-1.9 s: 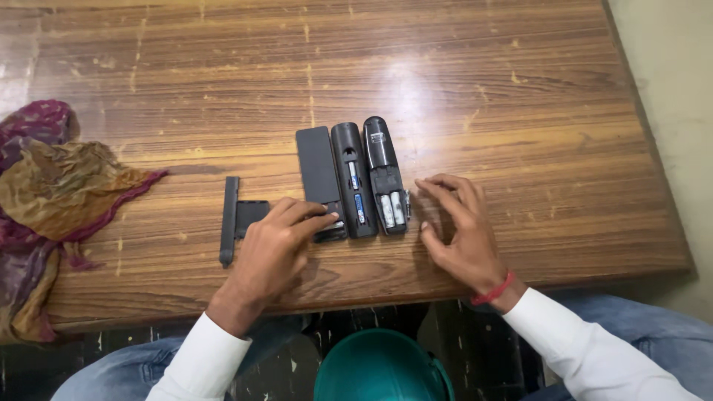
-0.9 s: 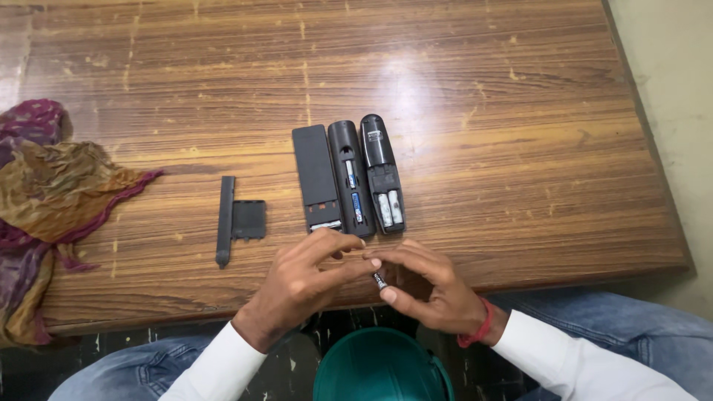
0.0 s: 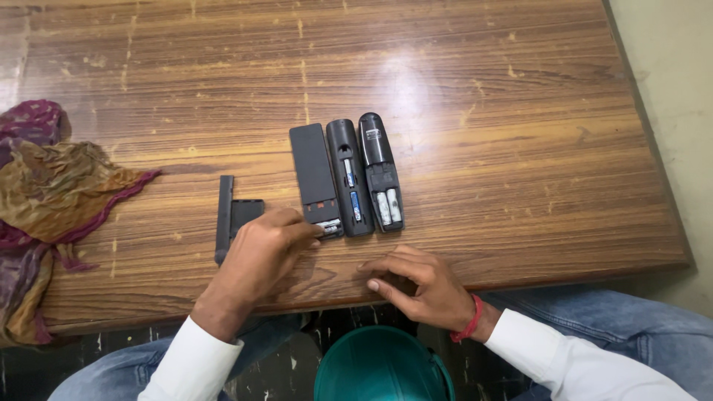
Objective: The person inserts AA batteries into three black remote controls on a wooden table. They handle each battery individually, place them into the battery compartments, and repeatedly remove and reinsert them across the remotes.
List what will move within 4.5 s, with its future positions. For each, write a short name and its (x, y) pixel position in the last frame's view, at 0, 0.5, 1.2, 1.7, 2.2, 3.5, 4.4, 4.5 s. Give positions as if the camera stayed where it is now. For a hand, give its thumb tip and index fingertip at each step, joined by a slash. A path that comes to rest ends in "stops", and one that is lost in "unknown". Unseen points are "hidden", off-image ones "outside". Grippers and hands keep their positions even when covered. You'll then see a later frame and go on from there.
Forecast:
flat rectangular black remote: (315, 180) (313, 180) (312, 182) (319, 189) (319, 198) (316, 194) (301, 178) (298, 177)
left hand: (314, 242)/(321, 231) (303, 271)/(326, 235) (316, 267)/(328, 232) (326, 246)/(327, 229) (317, 239)/(323, 225) (318, 225)/(325, 224) (342, 239)/(324, 182) (353, 245)/(325, 177)
right hand: (374, 287)/(365, 271) (375, 285)/(366, 271) (372, 281)/(364, 268) (371, 286)/(365, 275) (370, 294)/(363, 284) (366, 295)/(359, 286) (381, 242)/(376, 175) (377, 242)/(375, 173)

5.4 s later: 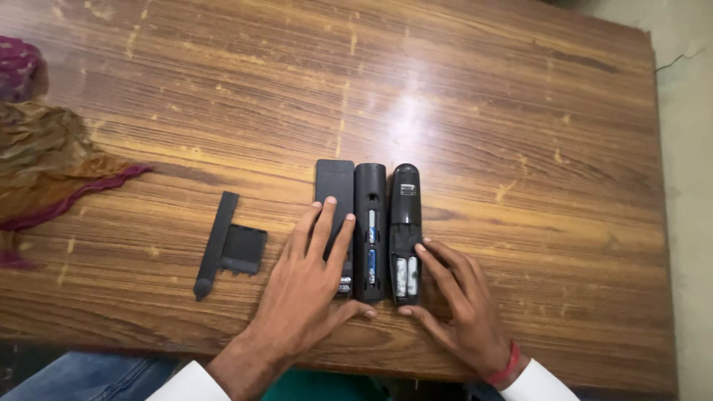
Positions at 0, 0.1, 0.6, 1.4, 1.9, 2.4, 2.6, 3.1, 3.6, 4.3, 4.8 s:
silver-white AA battery: (412, 276) (412, 276) (412, 276) (408, 277) (408, 278) (423, 278) (440, 272) (430, 275) stops
left hand: (374, 315)/(349, 212) (373, 315)/(350, 214) (403, 335)/(390, 255) (393, 316)/(395, 255) (393, 312)/(396, 256) (394, 314)/(397, 253) (393, 313)/(398, 254) (391, 313)/(395, 253) (393, 312)/(397, 254) (389, 306)/(399, 254) (385, 308)/(397, 254)
right hand: (400, 311)/(420, 247) (401, 311)/(422, 247) (407, 307)/(423, 264) (403, 306)/(417, 261) (404, 298)/(417, 259) (428, 284)/(439, 272) (440, 272)/(446, 261) (416, 296)/(418, 269) (397, 298)/(406, 267) (399, 293)/(416, 262) (406, 290)/(416, 261)

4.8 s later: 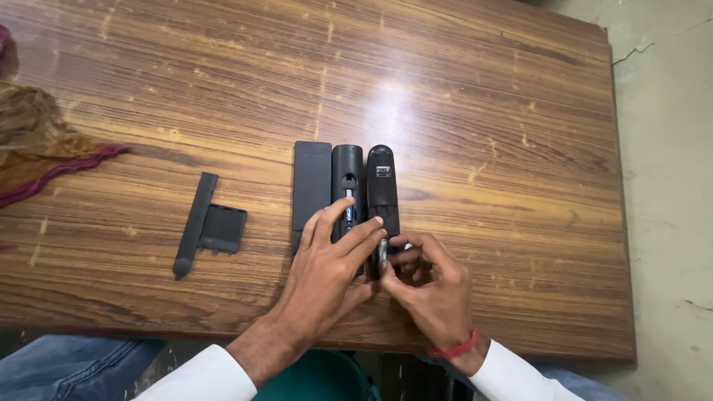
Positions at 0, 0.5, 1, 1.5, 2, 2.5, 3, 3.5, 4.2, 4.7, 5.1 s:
silver-white AA battery: (383, 252) (382, 251) (393, 251) (404, 255) stops
blue and white battery: (350, 206) (350, 206) (350, 206) (350, 206) (350, 206) (357, 206) (354, 206) (379, 229) (416, 264) (423, 250) (423, 246)
left hand: (368, 286)/(379, 233) (371, 287)/(381, 232) (375, 287)/(379, 233) (378, 288)/(375, 229) (369, 280)/(346, 189) (361, 227)/(350, 187) (363, 227)/(350, 191) (368, 217)/(368, 203) (408, 279)/(412, 250) (365, 285)/(359, 209) (358, 279)/(351, 210)
right hand: (388, 269)/(397, 241) (380, 270)/(392, 234) (399, 263)/(403, 231) (412, 261)/(421, 238) (441, 241)/(435, 235) (435, 246)/(427, 239) (431, 243)/(425, 237) (440, 244)/(435, 236) (412, 278)/(415, 267) (435, 245)/(436, 234) (448, 238)/(441, 231)

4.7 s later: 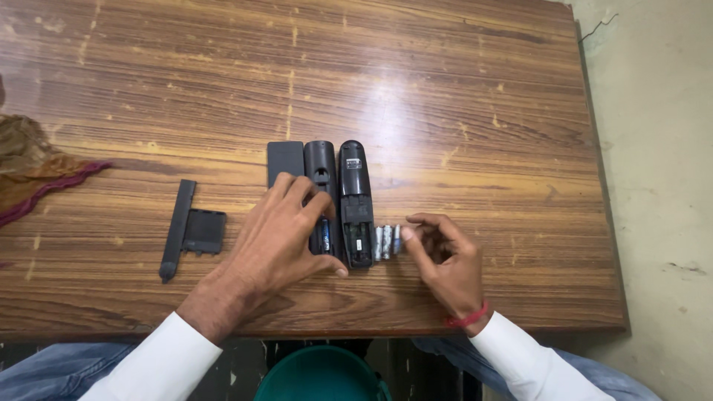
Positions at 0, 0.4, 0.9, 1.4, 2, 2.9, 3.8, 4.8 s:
black and silver battery: (288, 252) (288, 252) (288, 252) (288, 252) (288, 252) (288, 252) hidden (346, 271)
blue and white battery: (325, 236) (325, 236) (326, 237) (347, 252) (374, 271) (404, 232) stops
flat rectangular black remote: (284, 169) (284, 169) (284, 169) (284, 169) (284, 169) (291, 196) (290, 200) (292, 244)
left hand: (341, 278)/(331, 206) (335, 274)/(324, 208) (334, 276)/(319, 210) (341, 257)/(329, 223) (371, 274)/(373, 264) (291, 263)/(301, 224) (294, 250)/(318, 230) (339, 260)/(335, 246)
right hand: (409, 235)/(411, 224) (420, 226)/(414, 220) (418, 225)/(412, 221) (417, 225)/(411, 222) (378, 287)/(380, 271) (424, 222)/(422, 212) (438, 213)/(435, 207) (353, 290)/(349, 261)

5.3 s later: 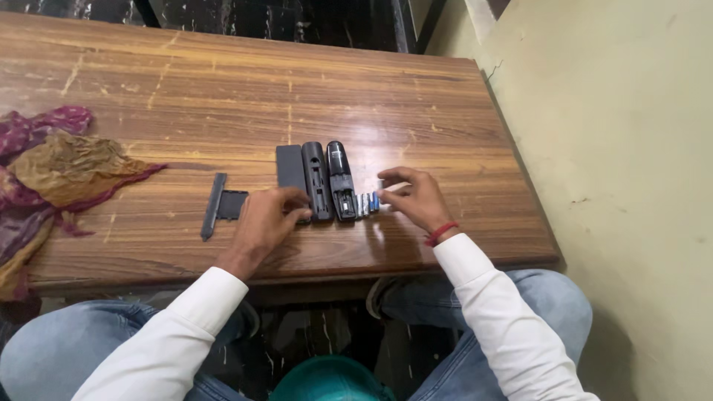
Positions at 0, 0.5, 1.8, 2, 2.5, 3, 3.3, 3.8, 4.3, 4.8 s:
black and silver battery: hidden hidden (310, 197) (333, 210) (386, 184) (383, 194) (380, 193) (370, 180) stops
left hand: (308, 214)/(309, 200) (295, 222)/(303, 214) (308, 203)/(308, 190) (324, 213)/(324, 202) (313, 209)/(310, 199) (279, 204)/(265, 189) (279, 200)/(269, 184) (277, 197)/(272, 183) stops
right hand: (379, 193)/(379, 176) (393, 193)/(394, 182) (371, 201)/(370, 187) (343, 238)/(339, 210) (390, 190)/(388, 177) (393, 195)/(393, 185) (384, 207)/(393, 184) (372, 220)/(380, 185) (359, 229)/(362, 188) (363, 224)/(364, 188)

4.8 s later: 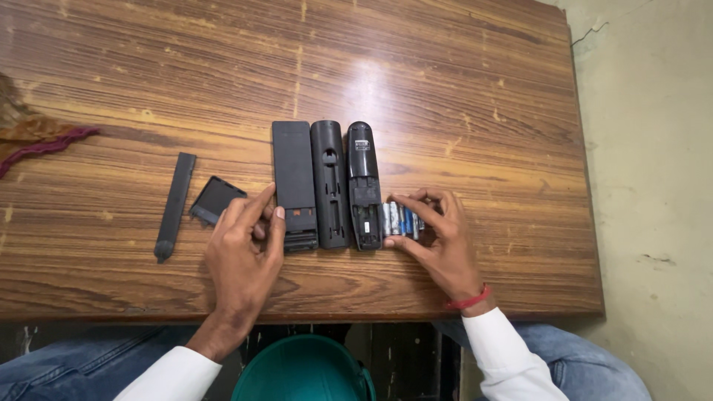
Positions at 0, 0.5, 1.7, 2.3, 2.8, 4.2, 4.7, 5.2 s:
right hand: (387, 251)/(396, 203) (392, 246)/(401, 198) (401, 237)/(405, 197) (399, 237)/(399, 195) (399, 234)/(397, 198) (402, 235)/(403, 199) (401, 240)/(408, 192) (411, 236)/(410, 196)

